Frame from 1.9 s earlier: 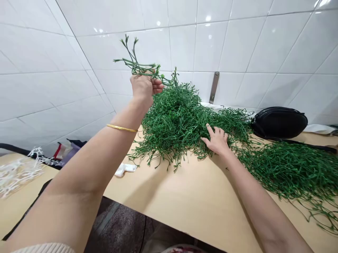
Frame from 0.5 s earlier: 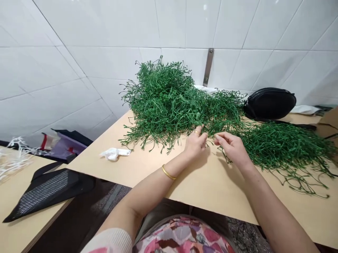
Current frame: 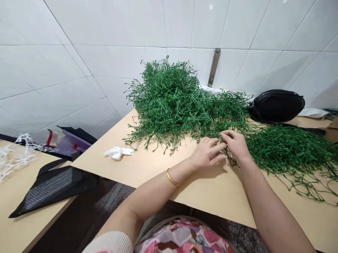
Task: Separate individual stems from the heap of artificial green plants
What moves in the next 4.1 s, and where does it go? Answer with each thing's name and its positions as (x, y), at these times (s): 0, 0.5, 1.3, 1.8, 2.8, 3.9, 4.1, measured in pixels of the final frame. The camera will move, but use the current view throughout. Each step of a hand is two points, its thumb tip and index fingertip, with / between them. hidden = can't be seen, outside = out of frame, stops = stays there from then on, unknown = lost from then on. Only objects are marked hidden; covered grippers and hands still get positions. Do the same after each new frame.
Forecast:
small bunch of green artificial stems: (224, 149) (218, 153) (213, 164) (220, 157) (216, 150) (221, 151) (216, 153)
left hand: (225, 157)/(226, 150) (207, 134)/(211, 128) (188, 102)/(188, 96) (206, 137)/(201, 146) (209, 129)/(205, 132) (220, 140)/(216, 143) (219, 145)/(215, 146)
right hand: (219, 134)/(219, 136) (214, 139)/(217, 144) (217, 157)/(223, 166) (219, 146)/(221, 151) (221, 140)/(217, 143) (224, 141)/(225, 140) (221, 143)/(220, 142)

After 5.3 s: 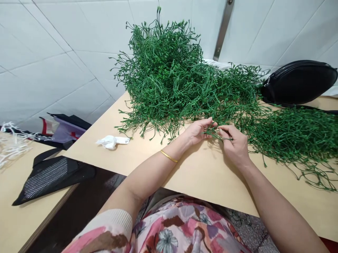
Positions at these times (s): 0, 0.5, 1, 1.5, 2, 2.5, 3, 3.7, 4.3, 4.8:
small bunch of green artificial stems: (214, 134) (216, 134) (218, 133) (218, 143) (219, 144) (209, 146) (210, 147) (212, 150) (207, 152) (207, 152)
V-shaped green artificial stem: hidden hidden hidden hidden hidden (210, 156) (212, 154) (213, 158) (202, 158) (203, 158)
single green artificial stem: hidden hidden hidden (236, 143) (236, 145) (238, 145) (239, 141) (227, 137) (225, 141) (220, 142)
left hand: (214, 118)/(213, 122) (215, 125)/(209, 126) (215, 121)/(214, 124) (223, 130)/(218, 136) (224, 123)/(222, 131) (218, 129)/(218, 131) (214, 130)/(218, 132) (217, 134)/(223, 136) (222, 131)/(220, 137) (219, 132)/(222, 135)
right hand: (222, 132)/(215, 129) (221, 138)/(217, 130) (223, 134)/(219, 130) (232, 125)/(232, 135) (228, 129)/(230, 135) (230, 128)/(229, 130) (244, 123)/(240, 125) (225, 133)/(221, 131) (233, 133)/(226, 130) (225, 135)/(220, 128)

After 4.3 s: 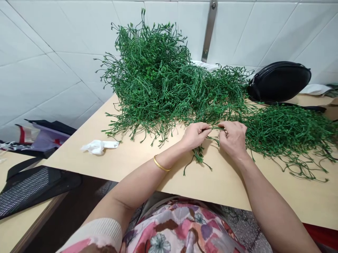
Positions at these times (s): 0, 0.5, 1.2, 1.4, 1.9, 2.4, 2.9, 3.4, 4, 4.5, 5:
single green artificial stem: (215, 139) (210, 141) (212, 139) (212, 138) (212, 135) (211, 134) (214, 134) (211, 137) (210, 136) (210, 136) (229, 137)
left hand: (212, 130)/(211, 136) (209, 131)/(213, 134) (208, 135)/(211, 135) (208, 134)/(209, 135) (210, 135)/(208, 136) (207, 134)/(208, 135) (215, 130)/(211, 133) (212, 133)/(210, 134) (208, 134)/(207, 136) (206, 135)/(208, 136) (214, 132)/(212, 137)
right hand: (223, 131)/(216, 128) (215, 133)/(210, 127) (214, 132)/(209, 128) (213, 132)/(207, 129) (212, 135)/(213, 134) (213, 135)/(214, 136) (215, 133)/(209, 131) (213, 136)/(206, 134) (212, 136)/(204, 134) (210, 136)/(208, 137) (249, 114)/(243, 122)

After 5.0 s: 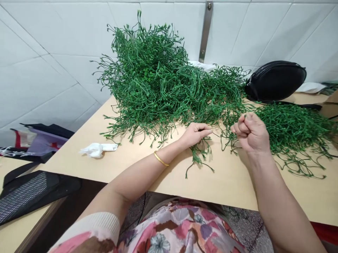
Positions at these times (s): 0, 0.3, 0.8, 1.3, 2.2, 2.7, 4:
small bunch of green artificial stems: (200, 150) (201, 147) (202, 148) (202, 149) (201, 142) (207, 142) (205, 144)
left hand: (213, 132)/(211, 137) (209, 124)/(206, 131) (213, 126)/(215, 126) (213, 127)/(213, 129) (202, 126)/(205, 129) (204, 129)/(207, 124) (213, 129)/(210, 132)
right hand: (247, 114)/(242, 122) (253, 117)/(254, 112) (210, 129)/(204, 125) (213, 128)/(216, 135) (204, 149)/(213, 158) (245, 121)/(249, 105) (217, 130)/(215, 129)

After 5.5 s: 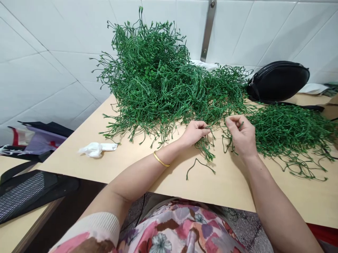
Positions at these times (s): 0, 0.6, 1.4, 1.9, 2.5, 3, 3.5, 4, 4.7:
small bunch of green artificial stems: (205, 148) (207, 148) (204, 147) (207, 148) (204, 150) (204, 152) (199, 151) (199, 149) (202, 149)
left hand: (211, 131)/(208, 134) (214, 132)/(212, 133) (219, 135)/(214, 136) (210, 133)/(210, 130) (212, 136)/(209, 133) (214, 135)/(211, 134) (215, 128)/(210, 131) (215, 129)/(214, 128) (212, 126)/(209, 129)
right hand: (227, 121)/(227, 122) (215, 127)/(213, 133) (226, 118)/(226, 128) (257, 117)/(283, 108) (214, 131)/(210, 132) (212, 132)/(216, 137) (212, 132)/(213, 137) (210, 134)/(211, 141) (208, 131)/(212, 138)

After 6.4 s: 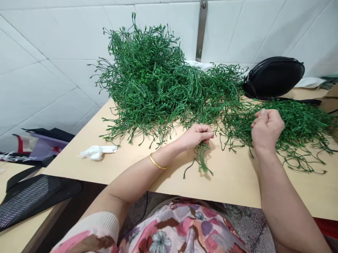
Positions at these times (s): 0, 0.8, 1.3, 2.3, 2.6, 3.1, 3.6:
tangled sprig of green artificial stems: (227, 135) (230, 128) (224, 134) (223, 134) (221, 133) (215, 137) (211, 135)
left hand: (216, 134)/(212, 139) (199, 121)/(200, 124) (204, 118)/(204, 118) (218, 137)/(216, 140) (218, 138)/(215, 140) (214, 130)/(209, 130) (211, 126)/(204, 128)
right hand: (255, 112)/(251, 114) (253, 109)/(249, 116) (234, 113)/(232, 118) (229, 116)/(224, 119) (226, 117)/(220, 116) (215, 126)/(215, 124) (215, 130)/(213, 127)

